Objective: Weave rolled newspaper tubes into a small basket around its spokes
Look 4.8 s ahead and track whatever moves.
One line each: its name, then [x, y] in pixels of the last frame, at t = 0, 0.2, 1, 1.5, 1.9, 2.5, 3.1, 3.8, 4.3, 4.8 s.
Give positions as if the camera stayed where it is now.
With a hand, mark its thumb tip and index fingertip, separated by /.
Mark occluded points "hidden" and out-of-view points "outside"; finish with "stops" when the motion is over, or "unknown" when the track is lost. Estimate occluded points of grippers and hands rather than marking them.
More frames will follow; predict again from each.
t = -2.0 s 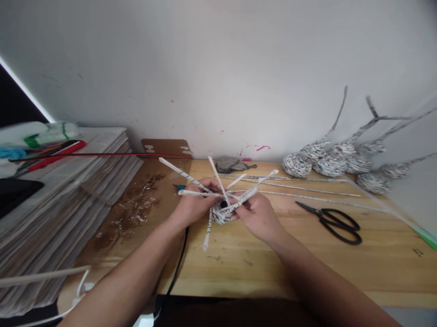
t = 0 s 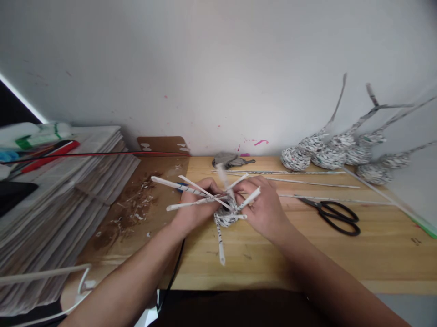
woven newspaper basket with spokes: [227, 213] [226, 215] [228, 221] [231, 217] [231, 216] [234, 217] [238, 226] [238, 230] [225, 211] [226, 205]
left hand: [229, 196]/[219, 200] [226, 198]/[219, 201] [226, 199]/[220, 202] [228, 197]/[224, 197] [228, 197]/[228, 197] [228, 198]/[232, 199] [233, 204]/[239, 211] [233, 205]/[241, 202] [213, 188]/[212, 187] [220, 183]/[222, 183]
right hand: [238, 197]/[233, 195] [232, 200]/[228, 197] [231, 201]/[227, 199] [236, 192]/[238, 192] [242, 190]/[244, 179] [244, 184]/[244, 185] [241, 189]/[239, 184] [235, 198]/[231, 186] [233, 192]/[237, 195] [220, 203]/[224, 196]

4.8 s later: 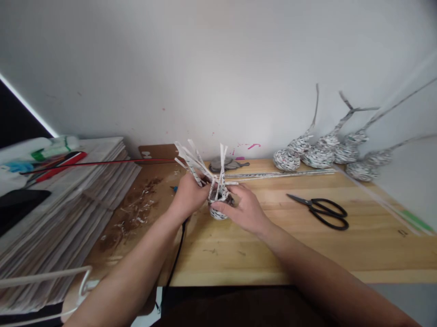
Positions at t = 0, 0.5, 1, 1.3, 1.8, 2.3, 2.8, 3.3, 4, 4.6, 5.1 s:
woven newspaper basket with spokes: [219, 204] [220, 207] [221, 208] [221, 209] [221, 208] [219, 210] [218, 214] stops
left hand: [214, 185]/[215, 185] [218, 191]/[218, 190] [220, 194]/[221, 189] [221, 194]/[221, 185] [226, 195]/[222, 187] [223, 192]/[220, 193] [221, 195]/[224, 189] [218, 198]/[223, 193] [221, 199]/[224, 194] [216, 196]/[219, 196] [219, 196]/[220, 197]
right hand: [212, 203]/[217, 196] [226, 190]/[223, 188] [225, 191]/[226, 186] [223, 191]/[224, 192] [225, 192]/[229, 183] [222, 197]/[225, 192] [224, 200]/[225, 194] [226, 198]/[224, 197] [227, 199]/[224, 198] [223, 204]/[221, 201] [219, 198]/[226, 197]

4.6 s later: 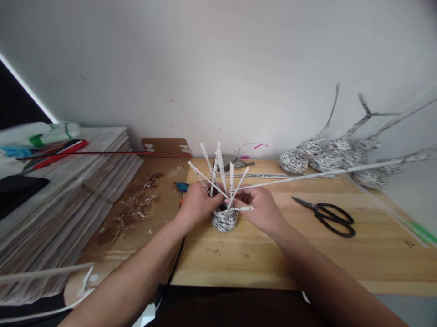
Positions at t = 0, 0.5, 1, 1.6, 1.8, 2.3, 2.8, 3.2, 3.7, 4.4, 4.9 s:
left hand: [222, 195]/[224, 195] [225, 195]/[227, 196] [228, 192]/[230, 192] [220, 191]/[224, 190] [220, 192]/[225, 191] [222, 194]/[227, 192] [223, 193]/[226, 192] [224, 194]/[228, 194] [231, 194]/[231, 196] [223, 209]/[229, 189] [228, 206]/[227, 202]
right hand: [229, 203]/[227, 200] [227, 197]/[233, 196] [235, 184]/[238, 192] [234, 187]/[233, 192] [231, 190]/[234, 195] [230, 193]/[236, 198] [232, 193]/[238, 185] [229, 191]/[230, 192] [234, 186]/[233, 189] [232, 188]/[231, 187] [230, 195]/[226, 196]

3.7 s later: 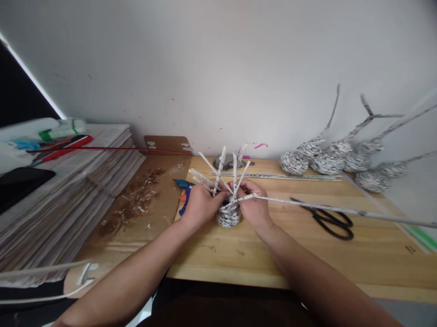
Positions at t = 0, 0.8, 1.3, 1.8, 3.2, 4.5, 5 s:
woven newspaper basket with spokes: [229, 213] [228, 212] [225, 215] [226, 215] [227, 223] [203, 236] [175, 228]
left hand: [228, 192]/[228, 194] [219, 206]/[226, 187] [225, 204]/[224, 200] [224, 198]/[223, 199] [227, 204]/[227, 205] [197, 210]/[193, 206] [159, 206]/[156, 203]
right hand: [231, 184]/[230, 187] [230, 186]/[228, 185] [227, 192]/[223, 194] unknown

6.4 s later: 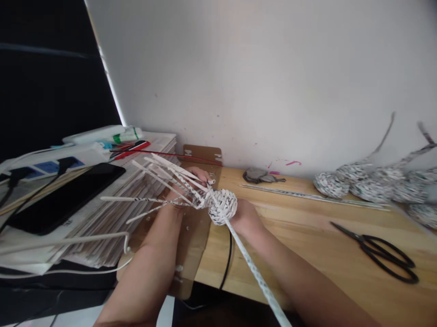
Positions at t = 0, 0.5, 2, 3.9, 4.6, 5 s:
woven newspaper basket with spokes: [221, 206] [219, 211] [224, 215] hidden [223, 214] [220, 219]
blue hot glue gun: [247, 188] [286, 176] [269, 205] [270, 212] [265, 193] [251, 195]
left hand: [205, 185]/[202, 183] [206, 186]/[203, 185] [217, 195]/[213, 191] unknown

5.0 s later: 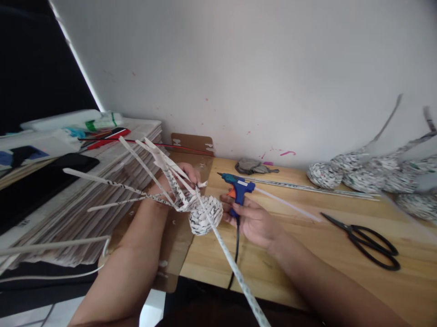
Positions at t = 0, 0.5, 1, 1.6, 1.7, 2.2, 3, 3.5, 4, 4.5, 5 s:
woven newspaper basket with spokes: [203, 214] [202, 222] [216, 222] [214, 215] [214, 215] [215, 213] [214, 213] [213, 214] [214, 210] [217, 211] [218, 210]
blue hot glue gun: [239, 188] [211, 186] [220, 184] stops
rolled newspaper tube: [305, 189] [305, 189] [305, 189] [305, 189] [307, 186] [309, 182] [312, 159] [313, 161] [312, 169] [310, 168] [305, 178]
left hand: [191, 187]/[192, 183] [189, 191]/[193, 190] [211, 189]/[209, 193] [207, 184]/[204, 188] [207, 182]/[205, 187] [210, 187]/[206, 187] [211, 188]/[205, 186] [212, 188]/[206, 187] [212, 190]/[211, 186] [218, 192]/[215, 188] [217, 191]/[217, 187]
right hand: [231, 206]/[231, 196] [199, 192]/[203, 201] [249, 181]/[248, 179] [245, 180]/[246, 180] [246, 179]/[246, 179] [249, 175]/[247, 176] [252, 181]/[249, 187] [252, 183]/[252, 192] [251, 187]/[250, 195] [240, 190]/[243, 196] [238, 189]/[242, 195]

